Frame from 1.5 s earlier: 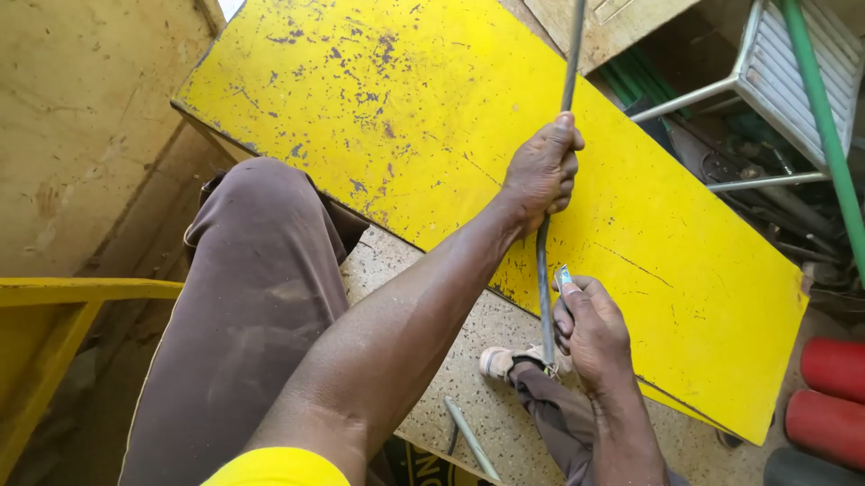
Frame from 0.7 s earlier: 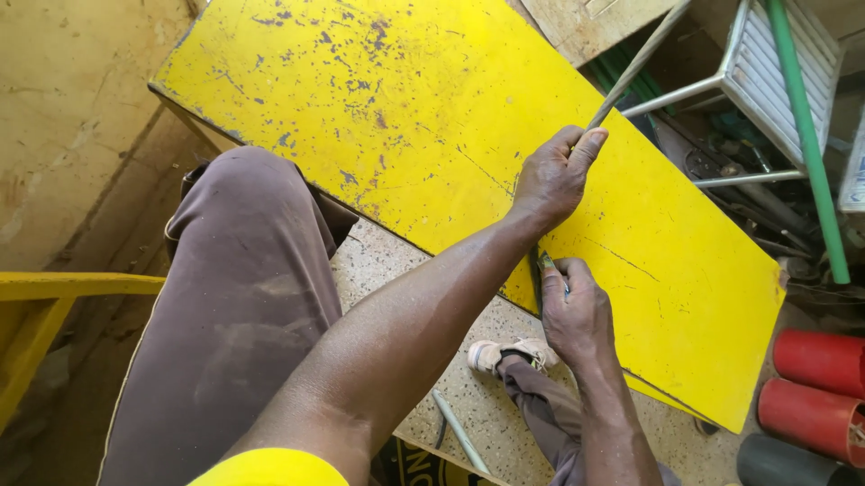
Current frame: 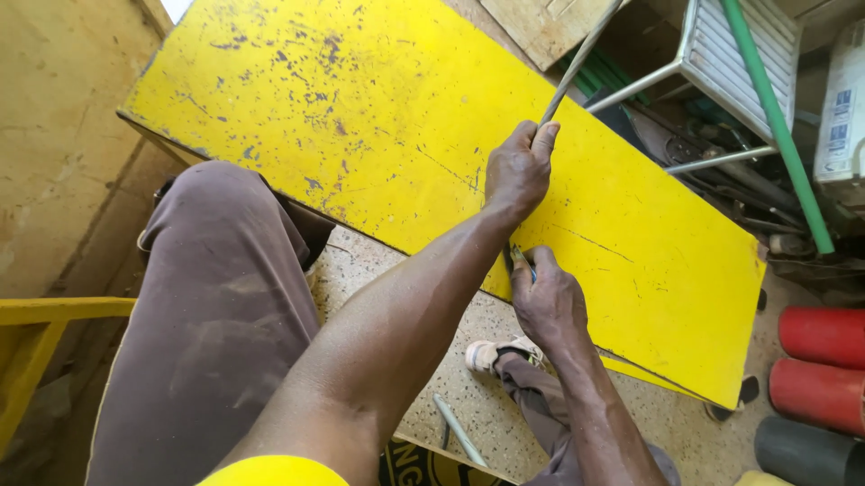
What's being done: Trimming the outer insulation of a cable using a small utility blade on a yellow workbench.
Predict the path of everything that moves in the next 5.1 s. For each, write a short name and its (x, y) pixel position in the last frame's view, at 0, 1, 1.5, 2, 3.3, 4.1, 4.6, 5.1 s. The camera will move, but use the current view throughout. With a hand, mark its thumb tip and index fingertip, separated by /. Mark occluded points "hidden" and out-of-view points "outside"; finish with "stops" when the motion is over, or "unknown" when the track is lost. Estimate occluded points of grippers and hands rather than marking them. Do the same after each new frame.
small utility blade: (518, 255) (517, 246) (517, 244) (515, 247) (519, 270) (528, 296) (529, 314) (556, 384)
right hand: (520, 261)/(520, 263) (522, 254)/(518, 253) (523, 251)/(519, 251) (523, 255)/(518, 253) (521, 276)/(521, 274) (529, 305)/(533, 306) (532, 328)/(536, 324) (560, 393)/(559, 397)

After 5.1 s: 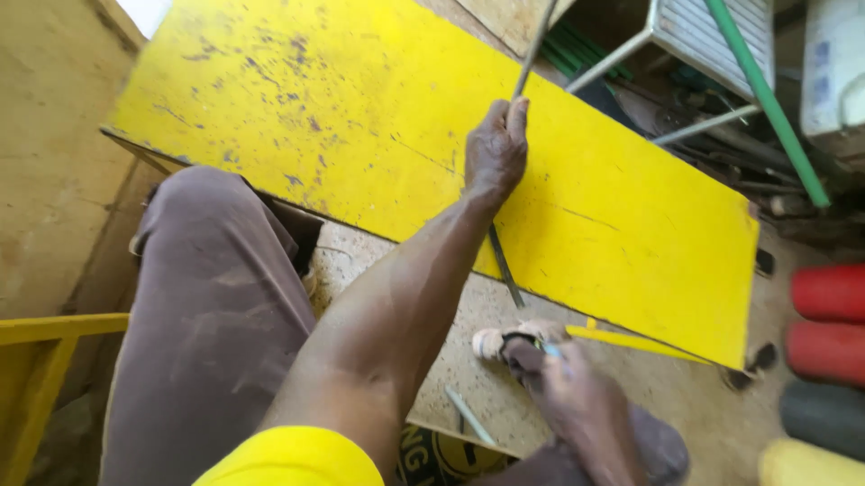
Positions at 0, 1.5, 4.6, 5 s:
small utility blade: (550, 350) (670, 350) hidden outside
grey cable with hooked end: (519, 92) (574, 284) (604, 294) (604, 294)
left hand: (521, 99)/(520, 130) (532, 301)/(520, 305) unknown
right hand: (553, 357)/(554, 363) (672, 363)/(649, 359) outside outside

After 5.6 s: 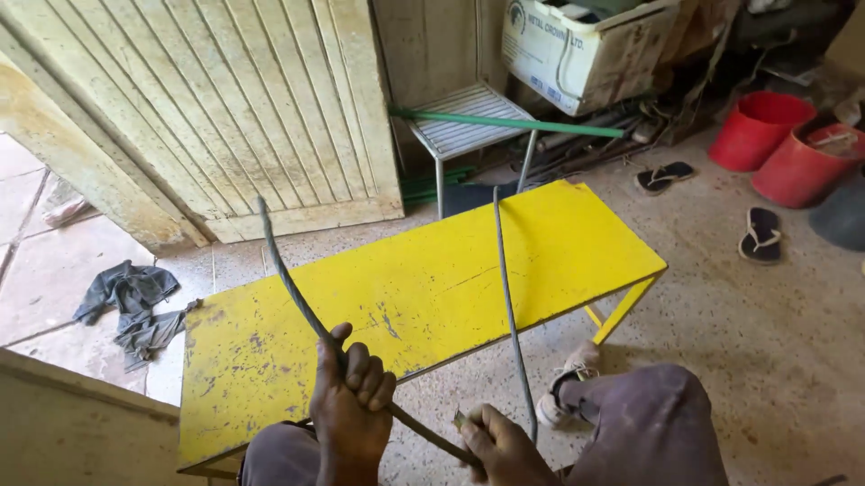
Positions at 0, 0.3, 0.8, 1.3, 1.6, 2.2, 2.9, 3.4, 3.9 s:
small utility blade: (459, 420) (477, 403) (593, 445) (532, 359) (441, 301) (405, 272) stops
grey curved cable: (419, 428) (414, 419) (472, 435) (495, 433) (482, 425) (478, 408) (483, 410) stops
left hand: (323, 342)/(349, 329) (317, 333)/(340, 328) (394, 349)/(414, 350) (430, 366)/(455, 367) (426, 363)/(453, 365) stops
right hand: (463, 418)/(462, 434) (482, 418)/(496, 415) (595, 454)/(603, 452) (532, 366)/(540, 375) (443, 302)/(451, 318) (404, 268)/(417, 280) stops

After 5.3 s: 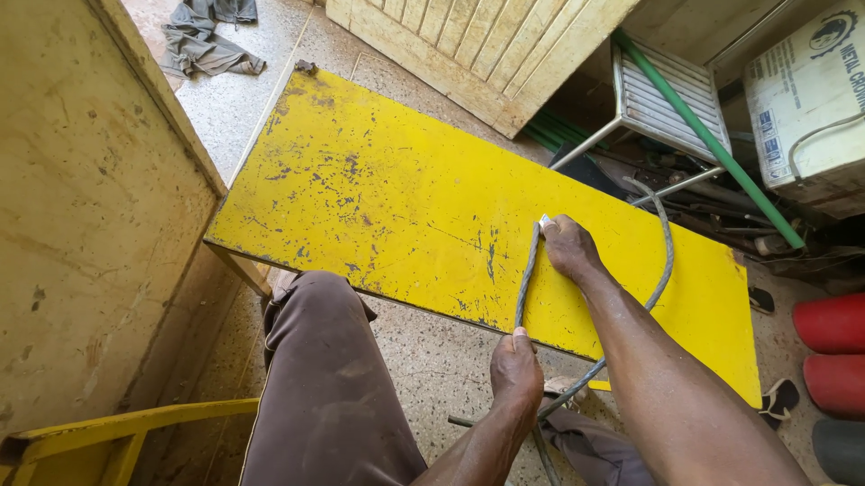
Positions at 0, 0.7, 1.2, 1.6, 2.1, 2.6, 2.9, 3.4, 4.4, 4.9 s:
small utility blade: (545, 221) (544, 223) (545, 225) (544, 227) (542, 229) (541, 238) (541, 246) (538, 257) (533, 277) (531, 288)
grey curved cable: (535, 427) (537, 428) (537, 430) (536, 432) (538, 429) (539, 434) (542, 436) (541, 436) (546, 443) (545, 446)
right hand: (547, 217)/(546, 236) (544, 219)/(545, 236) (544, 223)/(545, 240) (545, 226)/(545, 242) (543, 233)/(545, 248) (542, 239)/(544, 256) (541, 246)/(545, 264) (535, 265)/(536, 267) (530, 286)/(530, 290) (529, 298)/(529, 305)

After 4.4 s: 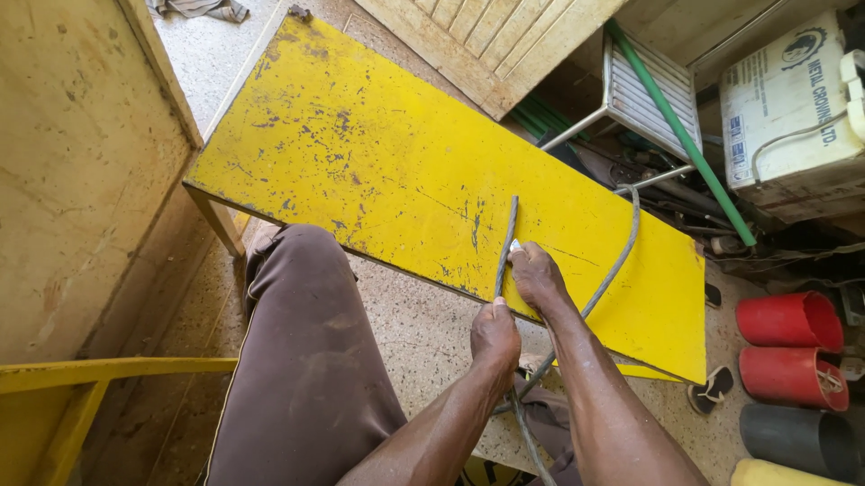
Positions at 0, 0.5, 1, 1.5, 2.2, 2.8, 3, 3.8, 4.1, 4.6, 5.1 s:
small utility blade: (515, 247) (513, 257) (510, 271) (500, 259) (491, 245) (492, 268) (492, 280) (494, 288) (493, 286) (495, 276) (493, 283)
grey curved cable: (516, 400) (515, 402) (512, 401) (514, 385) (496, 378) (499, 373) (497, 374) (496, 373) (490, 360) (486, 357) (485, 352)
left hand: (502, 301)/(516, 323) (502, 299)/(515, 321) (504, 300)/(516, 319) (489, 297)/(511, 317) (478, 317)/(504, 341) (479, 312)/(500, 345) (481, 315)/(502, 344) (480, 312)/(501, 342) (482, 318)/(497, 339) (478, 347)/(507, 375) (478, 347)/(495, 362)
right hand: (512, 254)/(511, 260) (511, 266)/(509, 274) (509, 280)/(507, 289) (502, 266)/(502, 278) (494, 246)/(498, 267) (495, 275)/(493, 285) (494, 285)/(492, 294) (493, 296)/(495, 305) (491, 293)/(494, 299) (497, 276)/(500, 299) (494, 284)/(499, 303)

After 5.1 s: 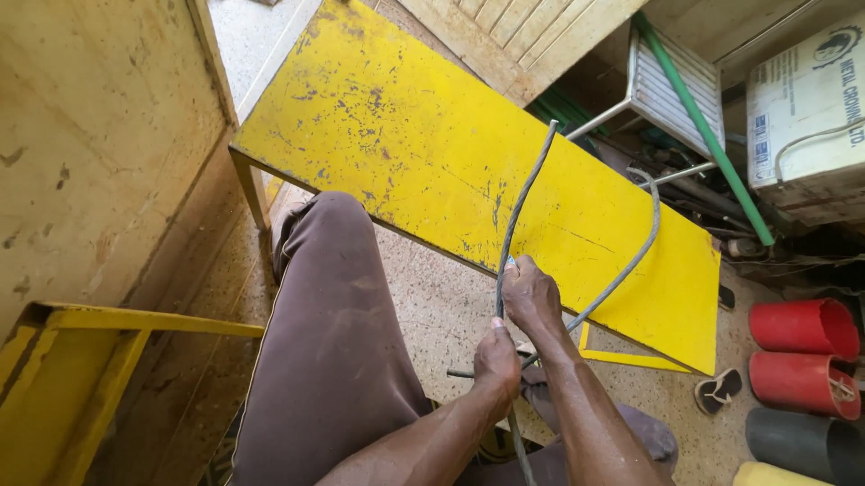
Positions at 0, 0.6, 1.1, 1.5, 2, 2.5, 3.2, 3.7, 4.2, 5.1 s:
small utility blade: (510, 263) (507, 291) (531, 262) (530, 259) (532, 262) (531, 270) (519, 302) (518, 309) (526, 272) (523, 274)
grey curved cable: (499, 328) (497, 330) (520, 300) (517, 309) (514, 310) (515, 307) (512, 308) (514, 301) (521, 270) (522, 259)
left hand: (493, 321)/(508, 339) (490, 320)/(513, 343) (513, 287)/(527, 318) (516, 329)/(534, 353) (505, 333)/(517, 355) (505, 335)/(518, 354) (505, 335)/(518, 357) (508, 332)/(521, 352) (512, 298)/(525, 319) (508, 327)/(518, 352)
right hand: (511, 264)/(515, 283) (508, 292)/(509, 310) (530, 269)/(530, 278) (533, 261)/(535, 278) (533, 263)/(535, 284) (531, 269)/(534, 288) (521, 305)/(520, 315) (516, 313)/(516, 325) (524, 277)/(524, 288) (525, 278)/(524, 288)

